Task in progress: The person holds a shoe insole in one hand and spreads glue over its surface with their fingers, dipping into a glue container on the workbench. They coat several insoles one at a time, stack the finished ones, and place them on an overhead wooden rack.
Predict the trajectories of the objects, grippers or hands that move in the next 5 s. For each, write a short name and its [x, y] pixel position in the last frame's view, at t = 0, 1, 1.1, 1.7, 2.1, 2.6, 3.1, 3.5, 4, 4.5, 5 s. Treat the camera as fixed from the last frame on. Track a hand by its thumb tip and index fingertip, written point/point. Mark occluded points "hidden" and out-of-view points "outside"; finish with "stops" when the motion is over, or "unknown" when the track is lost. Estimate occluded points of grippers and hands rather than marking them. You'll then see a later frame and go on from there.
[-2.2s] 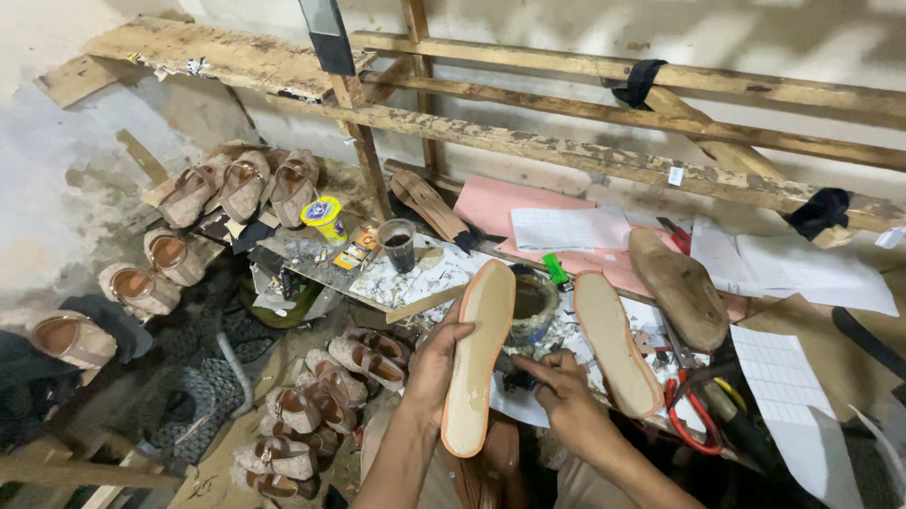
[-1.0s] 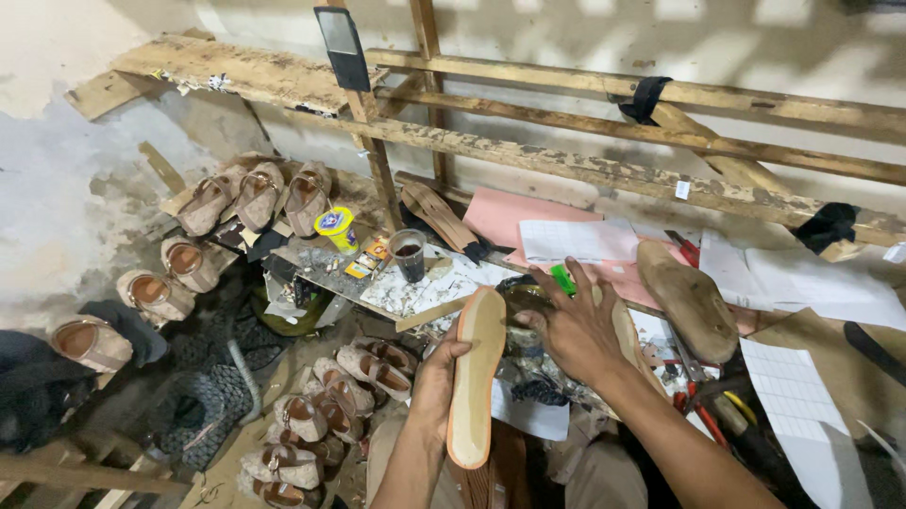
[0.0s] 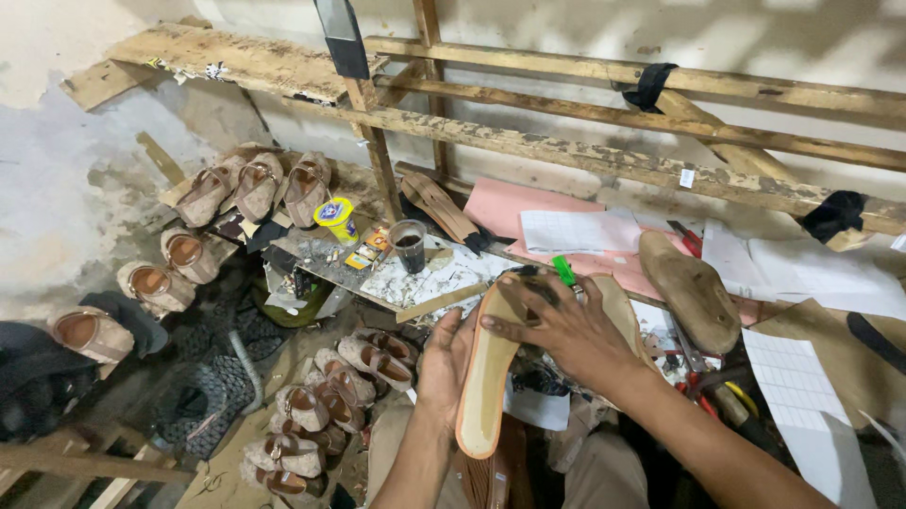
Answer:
beige insole with orange edge: [490, 368] [483, 354] [489, 364] [466, 327] [478, 261] hidden hidden hidden hidden hidden hidden
beige insole with orange edge: [623, 322] [623, 322] [623, 322] [623, 322] [623, 322] [623, 322] [623, 322] [603, 323] [644, 315] [530, 326] [464, 378]
left hand: [456, 311]/[504, 296] [460, 323]/[482, 294] [469, 341]/[489, 297] [438, 311]/[439, 274] [418, 281]/[449, 247] [495, 327]/[524, 311] [477, 346]/[510, 335] [552, 359]/[568, 352] [607, 357]/[599, 343] [521, 324]/[515, 293] [463, 364]/[476, 342]
right hand: [551, 330]/[484, 322] [566, 368]/[499, 334] [573, 331]/[521, 283] [537, 386]/[549, 327] [542, 338]/[565, 263] outside unknown

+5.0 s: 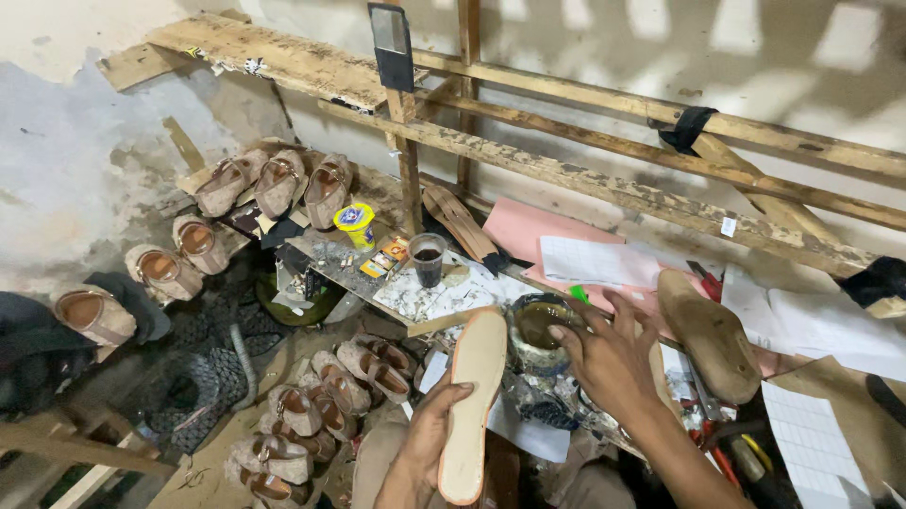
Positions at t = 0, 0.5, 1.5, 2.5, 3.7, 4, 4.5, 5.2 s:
beige insole with orange edge: [471, 404] [493, 402] [498, 388] [501, 376] [498, 407] [501, 419] [499, 392] [504, 393]
left hand: [468, 386]/[482, 365] [486, 387]/[504, 341] [490, 364]/[506, 326] [480, 347]/[499, 317] [483, 380]/[507, 336] [486, 383]/[512, 345] [467, 344]/[502, 324] [479, 364]/[499, 319]
right hand: [556, 337]/[562, 321] [580, 376]/[531, 339] [549, 428]/[505, 403] [547, 450]/[488, 441] [569, 391]/[516, 333] [586, 369]/[525, 324] [543, 409]/[476, 396] [586, 388]/[526, 347]

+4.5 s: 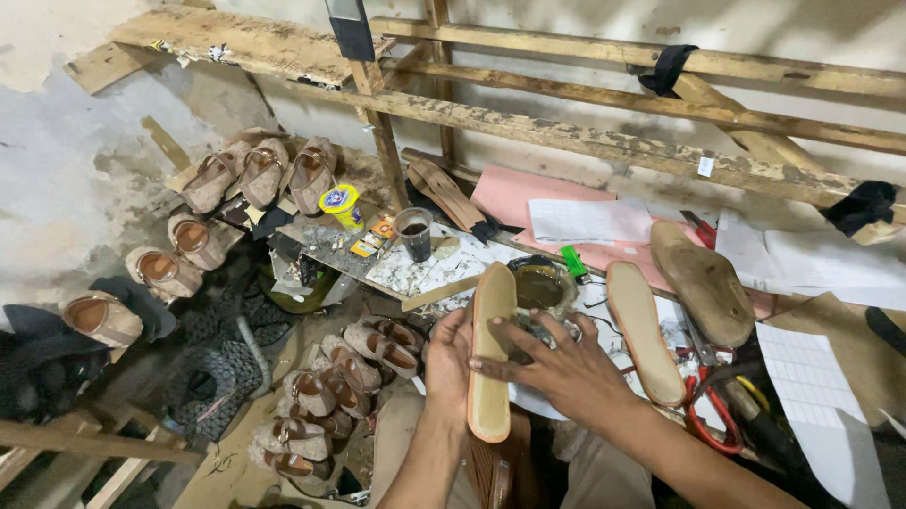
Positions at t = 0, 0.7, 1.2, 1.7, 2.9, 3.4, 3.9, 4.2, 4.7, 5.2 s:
beige insole with orange edge: [491, 352] [495, 352] [477, 313] [494, 257] hidden hidden hidden hidden hidden hidden
beige insole with orange edge: [643, 332] [643, 332] [643, 332] [643, 332] [643, 332] [625, 310] [631, 349] [623, 344] [576, 347] [465, 363]
left hand: [461, 311]/[495, 288] [473, 329]/[491, 284] [455, 303]/[445, 259] [423, 267]/[457, 228] [508, 352]/[538, 346] [591, 359]/[603, 343] [629, 327]/[606, 316] [615, 335]/[624, 330] [561, 339]/[566, 331] [466, 359]/[469, 333]
right hand: [543, 367]/[475, 361] [584, 344]/[521, 309] [553, 332]/[577, 278] [560, 324]/[589, 246] [240, 29]/outside [627, 363]/[655, 297] [647, 372]/[705, 324] [629, 379]/[666, 325] [623, 364]/[709, 300] [547, 295]/[551, 287]

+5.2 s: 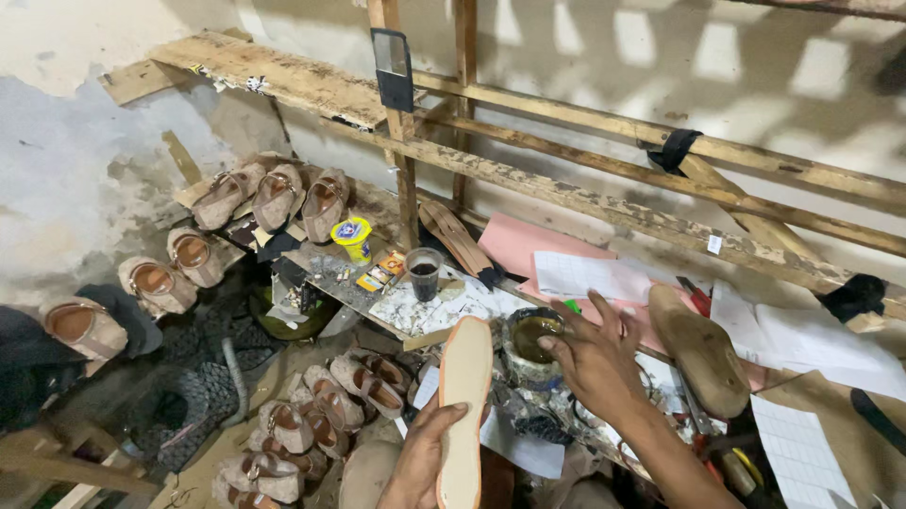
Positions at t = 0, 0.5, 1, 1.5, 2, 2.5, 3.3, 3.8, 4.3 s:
beige insole with orange edge: [463, 413] [503, 424] [499, 427] [489, 418] [479, 409] [502, 409] [494, 377] [499, 383] [509, 418]
left hand: [461, 407]/[464, 379] [496, 428]/[509, 366] [482, 423]/[505, 370] [470, 408]/[490, 368] [467, 409]/[474, 363] [482, 405]/[506, 357] [467, 373]/[483, 334] [469, 379]/[487, 333] [478, 396]/[506, 355]
right hand: [548, 349]/[550, 340] [579, 406]/[536, 358] [568, 408]/[504, 390] [568, 411]/[518, 374] [554, 341]/[556, 348] [581, 389]/[522, 337] [538, 445]/[476, 456] [545, 450]/[497, 445] [575, 370]/[500, 355]

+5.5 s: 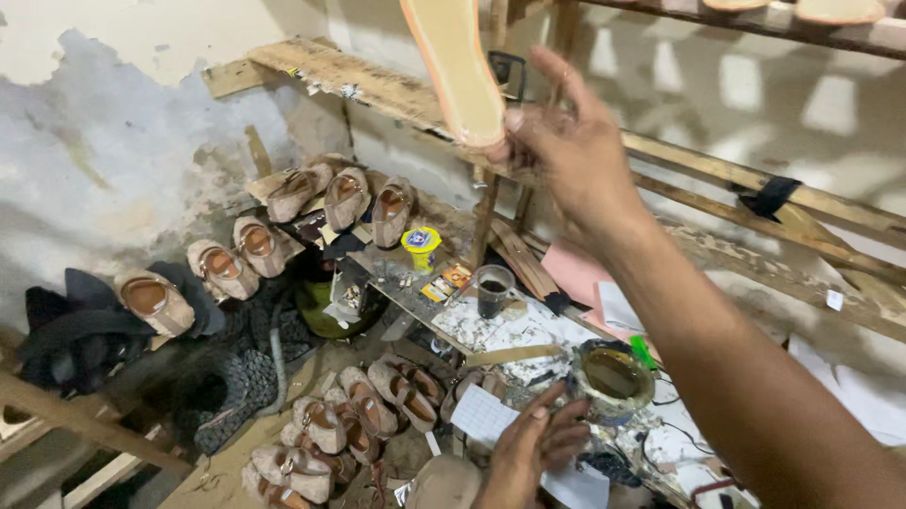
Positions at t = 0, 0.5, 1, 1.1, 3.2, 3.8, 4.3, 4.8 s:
stack of tan insoles: hidden hidden hidden hidden [499, 505] outside [497, 508] [475, 499]
left hand: [540, 409]/[558, 390] [528, 422]/[553, 415] [420, 421]/[441, 408] [411, 424]/[431, 409] outside/[504, 481] [541, 489]/[523, 470] [544, 497]/[521, 487] [506, 477]/[486, 471]

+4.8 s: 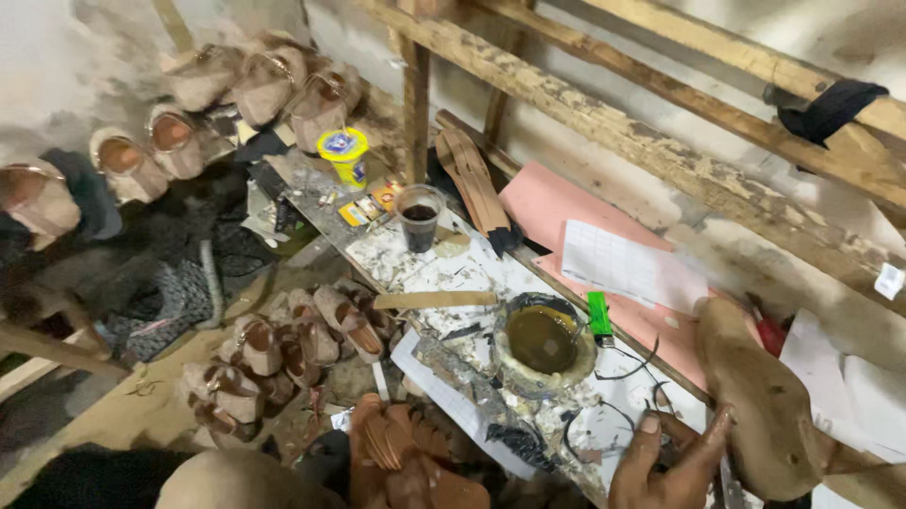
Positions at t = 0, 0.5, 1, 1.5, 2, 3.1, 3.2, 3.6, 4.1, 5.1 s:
stack of tan insoles: [394, 445] [393, 426] [483, 408] [524, 439] [549, 433] [541, 404] [563, 409] [545, 432] [686, 403] [704, 402]
left hand: [429, 427]/[413, 416] [372, 416]/[348, 367] [475, 404]/[464, 357] [448, 408]/[526, 410] [491, 379]/[543, 376] [434, 382]/[509, 362] [416, 380]/[508, 358] [495, 414]/[526, 355] [474, 379]/[491, 326] [373, 449]/[357, 455]
right hand: [645, 427]/[730, 421] outside/[538, 493] outside/[588, 499] outside/[689, 504] outside outside/[620, 448] [596, 507]/[608, 442] outside/[654, 461] [657, 508]/[782, 486] outside/[444, 488]

